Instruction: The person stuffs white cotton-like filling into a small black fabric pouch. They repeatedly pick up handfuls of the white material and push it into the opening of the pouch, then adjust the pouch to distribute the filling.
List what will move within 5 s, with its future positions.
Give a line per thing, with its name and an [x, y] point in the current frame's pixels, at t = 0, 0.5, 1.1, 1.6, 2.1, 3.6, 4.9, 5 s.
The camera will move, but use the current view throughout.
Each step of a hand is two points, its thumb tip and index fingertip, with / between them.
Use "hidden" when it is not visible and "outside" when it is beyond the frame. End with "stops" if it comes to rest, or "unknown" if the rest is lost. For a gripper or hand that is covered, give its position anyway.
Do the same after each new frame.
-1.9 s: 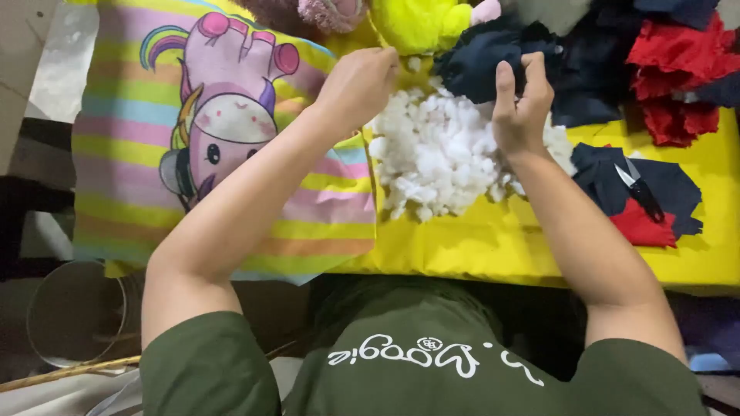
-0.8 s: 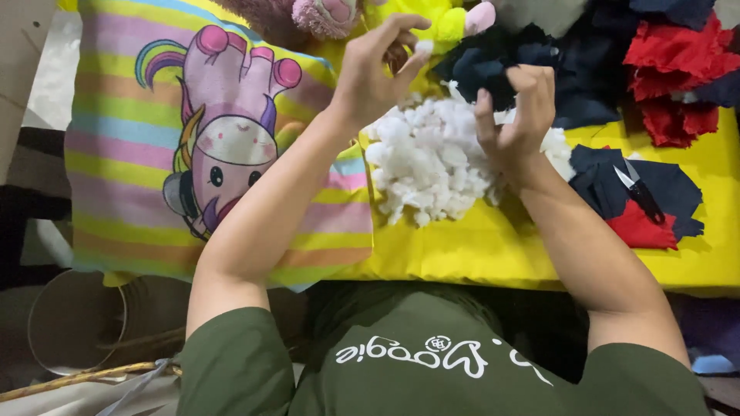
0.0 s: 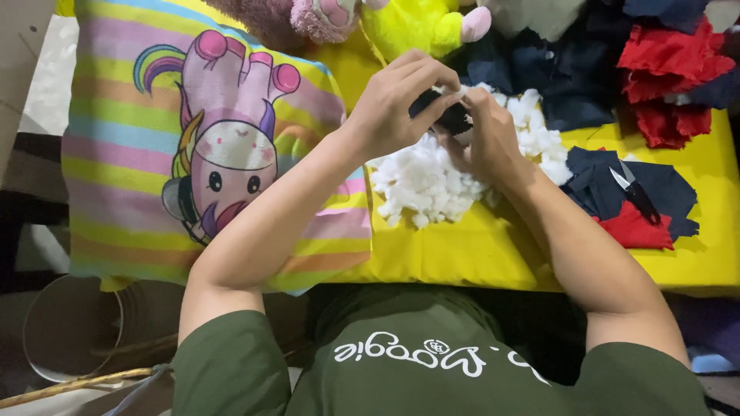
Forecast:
black fabric pouch: [444, 111] [442, 113] [461, 86] [469, 81] [467, 81] [457, 107] [449, 108] [449, 109]
white filling tuft: hidden hidden hidden [415, 88] [423, 79] [436, 83] [449, 97] [450, 100]
left hand: [458, 93]/[452, 91] [456, 121]/[449, 109] [385, 74]/[388, 69] [399, 89]/[396, 88] [422, 72]/[422, 70] [437, 83]/[423, 91] [440, 96]/[443, 98] [445, 96]/[449, 93]
right hand: [435, 129]/[454, 98] [430, 130]/[454, 86] [462, 100]/[476, 87] [481, 95]/[488, 84] [463, 99]/[487, 79] [435, 117]/[458, 92] [431, 125]/[458, 88] [433, 123]/[459, 87]

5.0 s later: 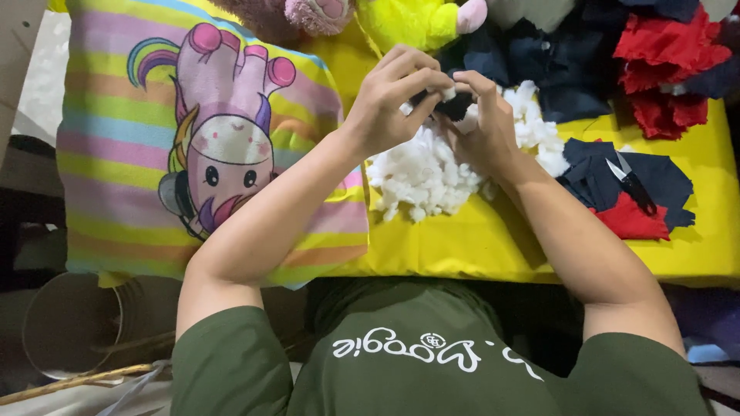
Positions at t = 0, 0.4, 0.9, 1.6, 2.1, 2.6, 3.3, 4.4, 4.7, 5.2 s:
black fabric pouch: [446, 102] [444, 102] [437, 97] [440, 103] [440, 94] [454, 78] [466, 70] [459, 78] [456, 78] [481, 60]
white filling tuft: hidden hidden hidden hidden hidden hidden hidden [419, 95] [428, 99] [429, 74]
left hand: [442, 88]/[446, 85] [448, 99]/[446, 90] [435, 94]/[439, 80] [427, 83]/[441, 74] [417, 63]/[434, 63] [413, 116]/[406, 110] [405, 82]/[403, 78] [409, 84]/[428, 86] [426, 86]/[439, 80] [427, 93]/[422, 92]
right hand: [430, 116]/[456, 80] [441, 110]/[456, 91] [431, 110]/[448, 97] [441, 113]/[452, 95] [431, 115]/[446, 103] [440, 103]/[458, 102] [460, 89]/[481, 71] [440, 101]/[462, 79] [437, 102]/[456, 77] [487, 78]/[501, 56]

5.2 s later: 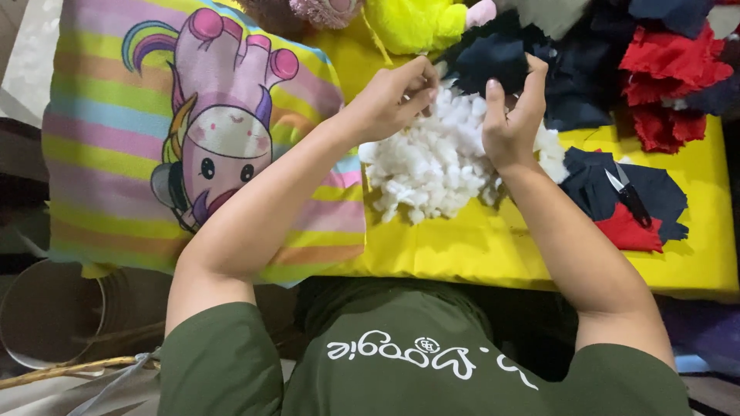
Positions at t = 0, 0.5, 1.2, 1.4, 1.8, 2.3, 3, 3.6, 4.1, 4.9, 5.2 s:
black fabric pouch: [490, 62] [462, 77] [464, 79] [471, 79] [457, 79] [449, 92] [460, 73] [440, 94] [441, 105] [435, 105] [432, 103]
white filling tuft: [437, 74] [454, 104] [460, 89] [440, 93] [443, 93] [413, 54] [420, 52] [430, 54] [449, 99] hidden hidden
left hand: [435, 93]/[429, 92] [452, 98]/[454, 99] [454, 99]/[445, 96] [452, 105]/[445, 95] [454, 106]/[431, 105] [418, 58]/[427, 85] [425, 57]/[423, 79] [423, 58]/[421, 59] [441, 90]/[435, 97] [432, 90]/[438, 92] [434, 97]/[431, 92]
right hand: [496, 82]/[511, 60] [441, 105]/[460, 83] [468, 97]/[474, 90] [484, 91]/[482, 86] [448, 99]/[462, 96] [437, 111]/[453, 90] [474, 89]/[481, 77] [434, 120]/[456, 78] [437, 122]/[452, 78] [434, 116]/[445, 94] [439, 116]/[440, 98]

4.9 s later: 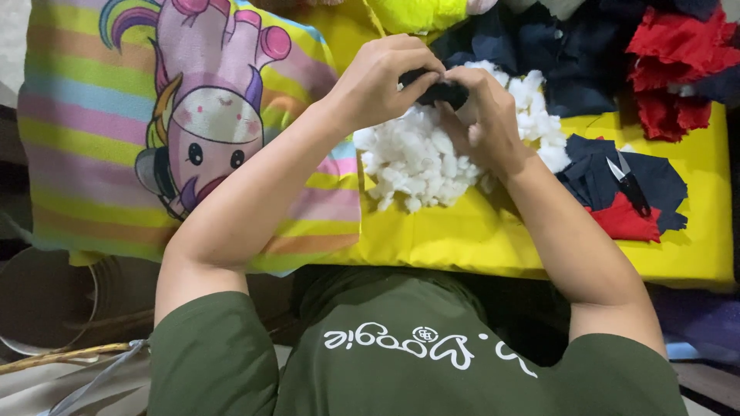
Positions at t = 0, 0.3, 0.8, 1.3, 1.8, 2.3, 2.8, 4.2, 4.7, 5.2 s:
black fabric pouch: [437, 89] [434, 88] [442, 86] [472, 58] [469, 61] [476, 67] [444, 84] [458, 93] [447, 92] [441, 88]
long white filling clump: hidden hidden hidden [425, 74] [428, 68] [435, 69] [409, 49] [447, 85] [463, 71] [467, 77]
left hand: [434, 73]/[440, 76] [435, 81]/[432, 75] [433, 60]/[432, 62] [401, 93]/[404, 63] [419, 75]/[419, 63] [414, 67]/[418, 59] [410, 45]/[417, 46] [444, 83]/[447, 81] [434, 69]/[443, 55] [431, 92]/[444, 63]
right hand: [435, 102]/[447, 77] [440, 101]/[442, 82] [427, 102]/[452, 100] [470, 66]/[487, 62] [458, 74]/[481, 58] [467, 86]/[498, 74] [437, 97]/[454, 78] [437, 101]/[451, 80] [467, 82]/[474, 93] [467, 86]/[471, 96]

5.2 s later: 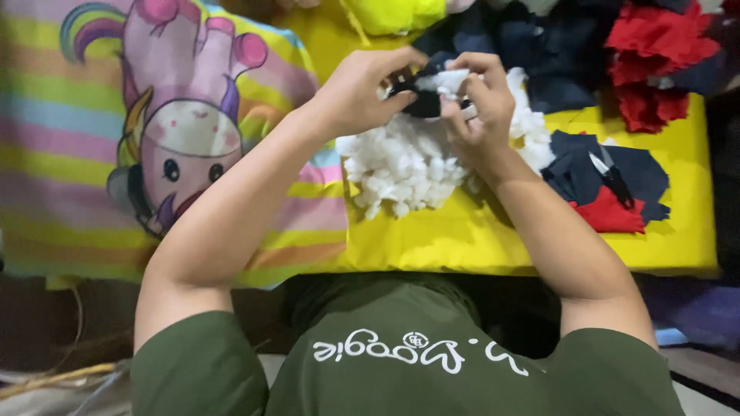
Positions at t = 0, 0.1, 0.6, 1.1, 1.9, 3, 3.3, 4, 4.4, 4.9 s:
long white filling clump: [449, 81] [459, 77] [453, 73] [467, 67] [448, 74] [437, 86] hidden hidden hidden hidden
left hand: [413, 97]/[425, 68] [412, 93]/[414, 75] [393, 102]/[431, 62] [414, 107]/[428, 60] [421, 103]/[425, 75] [421, 109]/[436, 77] [424, 109]/[438, 79] [428, 101]/[437, 73] [427, 76]/[435, 84] [427, 72]/[406, 87]
right hand: [449, 91]/[454, 99] [458, 94]/[466, 94] [458, 87]/[469, 76] [462, 75]/[481, 54] [447, 85]/[461, 60] [433, 91]/[439, 94] [438, 90]/[436, 90] [428, 99]/[435, 76] [428, 98]/[443, 80] [425, 106]/[438, 78]

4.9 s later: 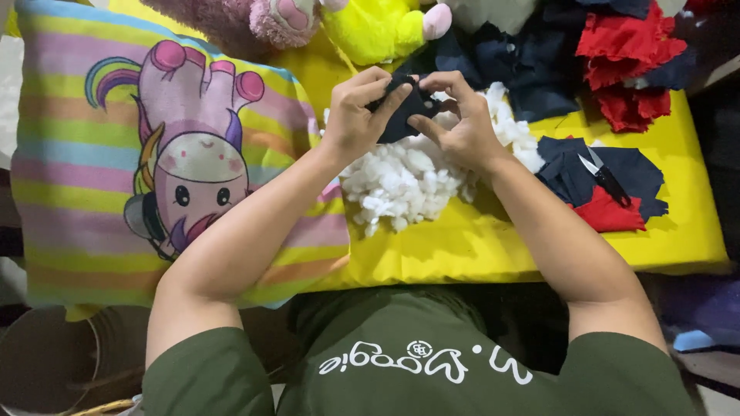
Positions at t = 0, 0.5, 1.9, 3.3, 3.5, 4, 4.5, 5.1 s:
black fabric pouch: [402, 109] [402, 111] [413, 82] [416, 88] [412, 90] [411, 88] [407, 95] [401, 110]
left hand: [407, 88]/[389, 104] [406, 90]/[382, 110] [413, 95]/[409, 79] [414, 100]/[407, 108] [414, 101]/[408, 107] [414, 99]/[410, 76] [414, 100]/[412, 99] [443, 229]/[466, 208]
right hand: [409, 120]/[419, 93] [409, 125]/[416, 109] [421, 100]/[429, 75] [419, 107]/[426, 96] [417, 110]/[420, 101] [412, 112]/[426, 91] [415, 113]/[423, 106] [417, 117]/[416, 115]

